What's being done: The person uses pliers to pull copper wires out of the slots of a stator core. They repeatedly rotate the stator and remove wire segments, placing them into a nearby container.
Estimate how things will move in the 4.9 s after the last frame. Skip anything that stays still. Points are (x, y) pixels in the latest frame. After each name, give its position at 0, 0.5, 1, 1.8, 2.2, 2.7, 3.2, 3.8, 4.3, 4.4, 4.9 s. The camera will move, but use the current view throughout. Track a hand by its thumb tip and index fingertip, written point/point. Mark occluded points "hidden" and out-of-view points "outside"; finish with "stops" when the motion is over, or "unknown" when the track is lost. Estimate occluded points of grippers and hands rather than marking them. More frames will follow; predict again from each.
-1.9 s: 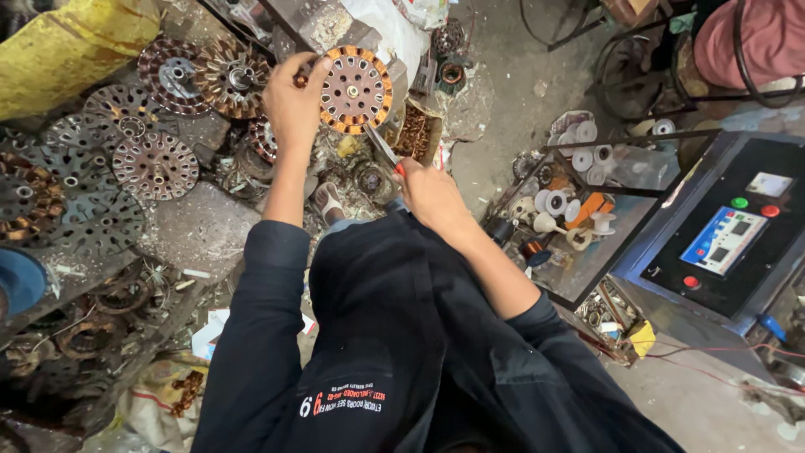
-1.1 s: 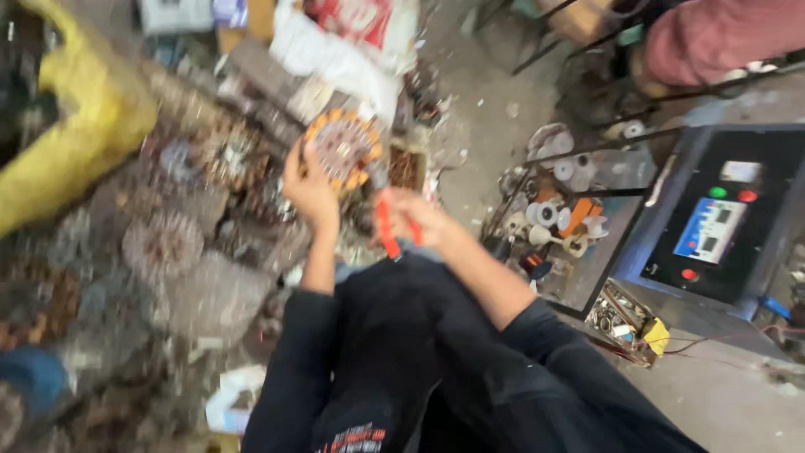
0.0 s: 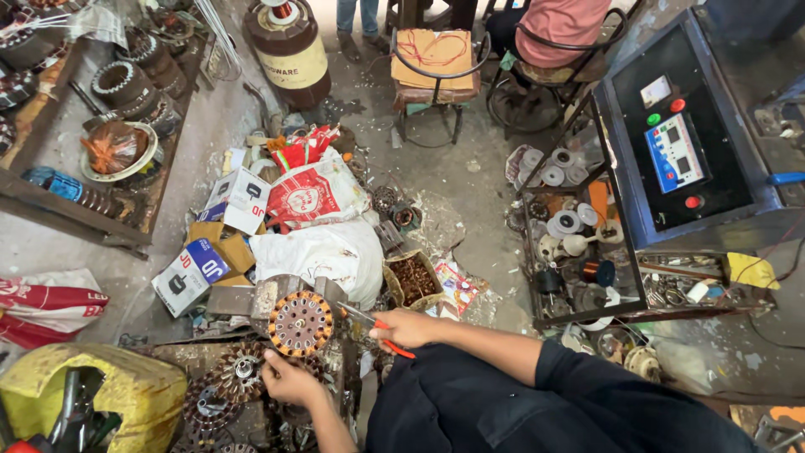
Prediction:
red-handled pliers: (376, 325) (365, 333) (326, 377) (339, 329) (333, 328) (332, 329) (330, 326) (325, 350) (327, 348) (338, 319) (388, 279)
round stator with orange copper coils: (301, 323) (301, 323) (301, 323) (279, 317) (275, 317) (266, 319) (258, 327) (273, 286) stops
bunch of copper wire pieces: hidden (277, 396) (288, 376) (252, 353) hidden hidden hidden (273, 370) (287, 395) (289, 400) (301, 422)
left hand: (267, 351)/(283, 352) (232, 403)/(257, 392) (255, 368)/(264, 373) (253, 336)/(243, 334) (257, 331)/(245, 326) (260, 336)/(247, 333) (257, 342)/(247, 340) (248, 383)/(259, 369) (233, 426)/(258, 419) (239, 426)/(245, 426) (272, 433)/(290, 426)
right hand: (372, 332)/(381, 336) (363, 348)/(375, 347) (351, 378)/(336, 370) (346, 339)/(350, 328) (342, 338)/(348, 325) (333, 327)/(331, 337) (333, 336)/(336, 327) (333, 361)/(332, 348) (352, 337)/(336, 339) (366, 314)/(352, 314) (402, 286)/(395, 278)

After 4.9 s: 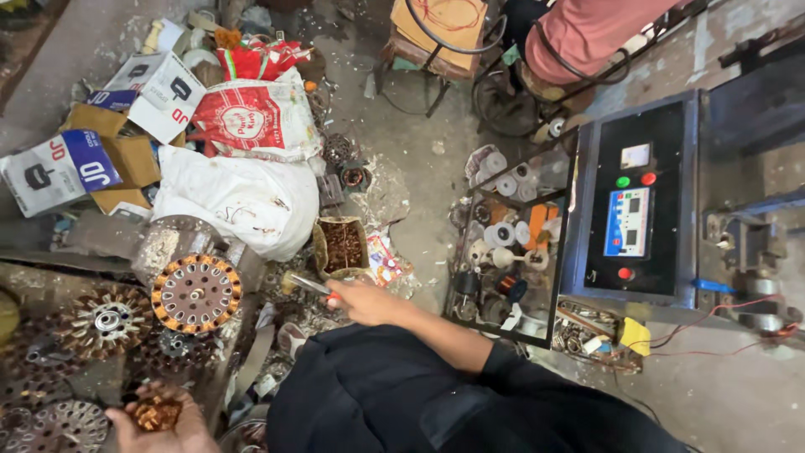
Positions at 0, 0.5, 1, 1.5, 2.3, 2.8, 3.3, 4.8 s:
red-handled pliers: (320, 289) (322, 324) (318, 290) (300, 323) (258, 275) (231, 262) (213, 259) (208, 256)
round stator with orange copper coils: (196, 294) (196, 294) (196, 294) (196, 294) (196, 294) (80, 259) (84, 258) (138, 232)
bunch of copper wire pieces: (155, 413) (199, 436) outside hidden hidden hidden hidden hidden
left hand: (111, 418)/(138, 414) outside/(115, 443) outside outside outside (67, 245)/(61, 241) (74, 243)/(79, 235) (105, 234)/(111, 229)
right hand: (332, 303)/(328, 290) (331, 314)/(328, 311) (324, 303)/(322, 298) (306, 331)/(308, 328) (269, 284)/(278, 279) (243, 272)/(246, 263) (225, 267)/(229, 257) (233, 268)/(224, 263)

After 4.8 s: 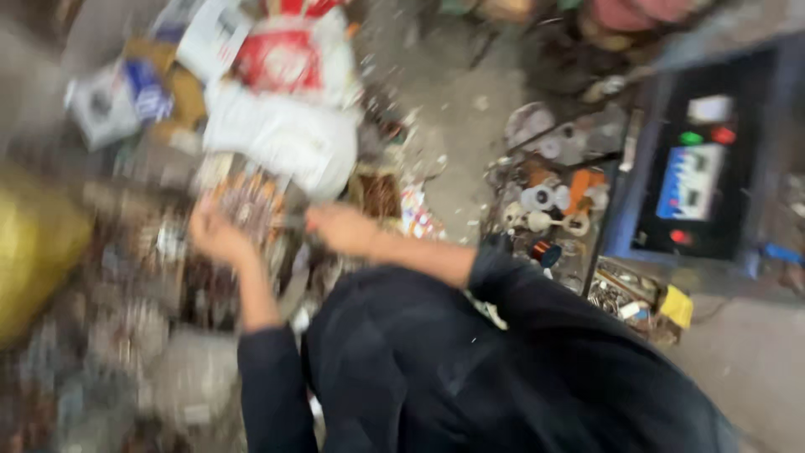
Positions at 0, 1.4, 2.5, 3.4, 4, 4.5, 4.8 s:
red-handled pliers: (299, 221) (354, 219) (359, 209) (359, 208) (330, 211) (312, 240) (318, 230)
round stator with orange copper coils: (247, 208) (271, 211) (229, 206) (244, 185) (230, 181) stops
bunch of copper wire pieces: hidden hidden (342, 186) (343, 188) (312, 193) (163, 205) (158, 197)
left hand: (207, 201)/(211, 195) (224, 196)/(230, 188) (195, 182)/(196, 179) (222, 173)/(207, 163) (271, 182)/(245, 167) (133, 194)/(167, 197) (157, 170)/(168, 177)
right hand: (322, 232)/(314, 228) (350, 229)/(348, 234) (353, 217)/(351, 221) (354, 217)/(352, 220) (327, 221)/(324, 225) (321, 250)/(326, 246) (322, 239)/(327, 234)

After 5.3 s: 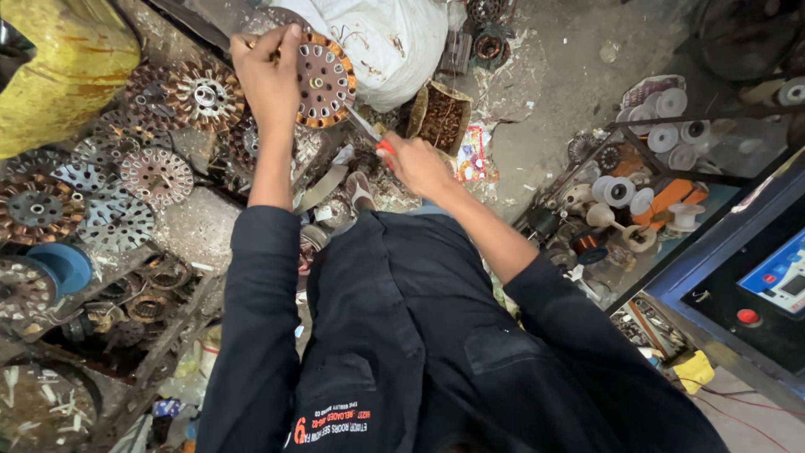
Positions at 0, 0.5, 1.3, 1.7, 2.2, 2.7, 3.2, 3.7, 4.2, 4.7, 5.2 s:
red-handled pliers: (376, 138) (363, 135) (392, 125) (371, 153) (380, 146) (372, 150) (367, 114) (372, 139) (378, 134) (424, 128) (357, 146)
round stator with orange copper coils: (313, 82) (311, 77) (313, 64) (313, 64) (322, 71) (328, 73) (328, 69) (328, 71) (330, 68) (309, 67) (322, 54)
bunch of copper wire pieces: hidden hidden hidden hidden (267, 30) hidden hidden hidden hidden (258, 35) (328, 78)
left hand: (297, 31)/(290, 29) (288, 28)/(280, 26) (286, 41)/(305, 35) (214, 21)/(251, 59) (284, 1)/(276, 13) (307, 23)/(296, 29) (299, 21)/(288, 25) (302, 19)/(291, 25) (300, 20)/(289, 30) (274, 18)/(254, 10) (353, 64)/(356, 73)
right hand: (381, 152)/(389, 148) (361, 139)/(352, 147) (385, 136)/(380, 141) (371, 166)/(377, 169) (379, 156)/(384, 161) (374, 148)/(364, 165) (370, 127)/(378, 113) (370, 142)/(368, 152) (382, 130)/(373, 146) (420, 135)/(415, 143) (348, 144)/(347, 151)

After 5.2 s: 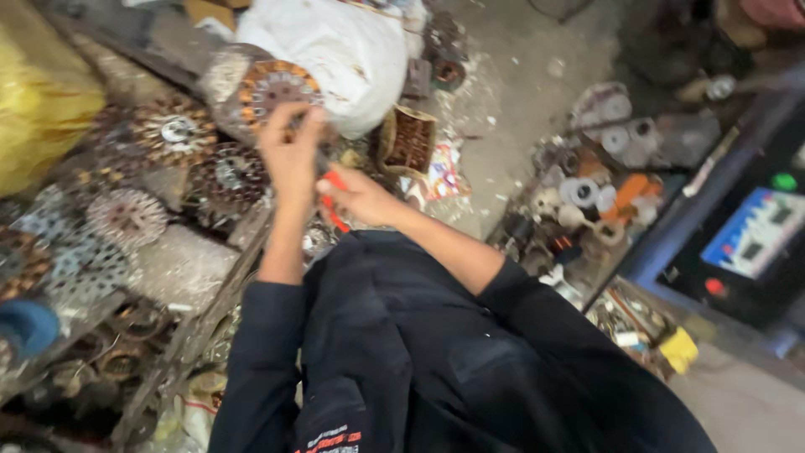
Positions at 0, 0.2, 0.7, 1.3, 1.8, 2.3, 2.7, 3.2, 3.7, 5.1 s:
red-handled pliers: (328, 185) (323, 183) (353, 186) (340, 183) (342, 186) (358, 158) (366, 163) (341, 187) (349, 180) (365, 166)
round stator with orange copper coils: (282, 99) (282, 99) (282, 99) (284, 114) (282, 125) (278, 121) (281, 110) (281, 110) (285, 118) (292, 122)
bunch of copper wire pieces: (293, 126) (271, 112) (219, 79) hidden hidden hidden (208, 129) hidden hidden hidden
left hand: (315, 111)/(319, 119) (245, 88)/(257, 102) (234, 53)/(226, 56) (270, 71)/(258, 73) (256, 82)/(247, 84) (239, 89)/(233, 87) (207, 96)/(204, 84) (222, 99)/(233, 111) (245, 61)/(234, 62) (258, 80)/(242, 86)
right hand: (319, 184)/(319, 190) (329, 198)/(325, 192) (355, 196)/(366, 193) (340, 189)/(335, 201) (346, 182)/(338, 194) (354, 165)/(356, 167) (363, 172)/(361, 177) (346, 196)/(349, 186) (350, 189)/(360, 184) (356, 174)/(363, 183)

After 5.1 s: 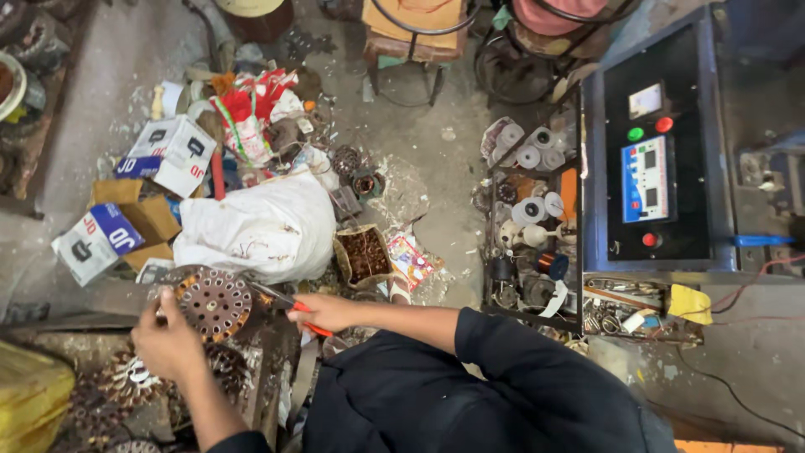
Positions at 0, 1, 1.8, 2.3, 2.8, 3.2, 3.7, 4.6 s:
red-handled pliers: (293, 305) (271, 340) (288, 324) (281, 323) (274, 323) (267, 307) (315, 302) (255, 343)
round stator with orange copper coils: (213, 306) (206, 298) (206, 298) (205, 300) (206, 302) (202, 300) (212, 306) (185, 305)
bunch of copper wire pieces: hidden (192, 324) (124, 309) hidden hidden hidden hidden (199, 343)
left hand: (167, 291)/(157, 302) (210, 294)/(204, 294) (133, 285)/(115, 289) (171, 281)/(159, 290) (168, 285)/(157, 297) (160, 293)/(151, 304) (172, 292)/(158, 302) (165, 350)/(188, 330)
right hand: (288, 315)/(299, 318) (277, 354)/(273, 354) (290, 331)/(299, 323) (282, 332)/(295, 328) (282, 327)/(281, 336) (273, 317)/(274, 304) (310, 313)/(308, 313) (250, 358)/(248, 359)

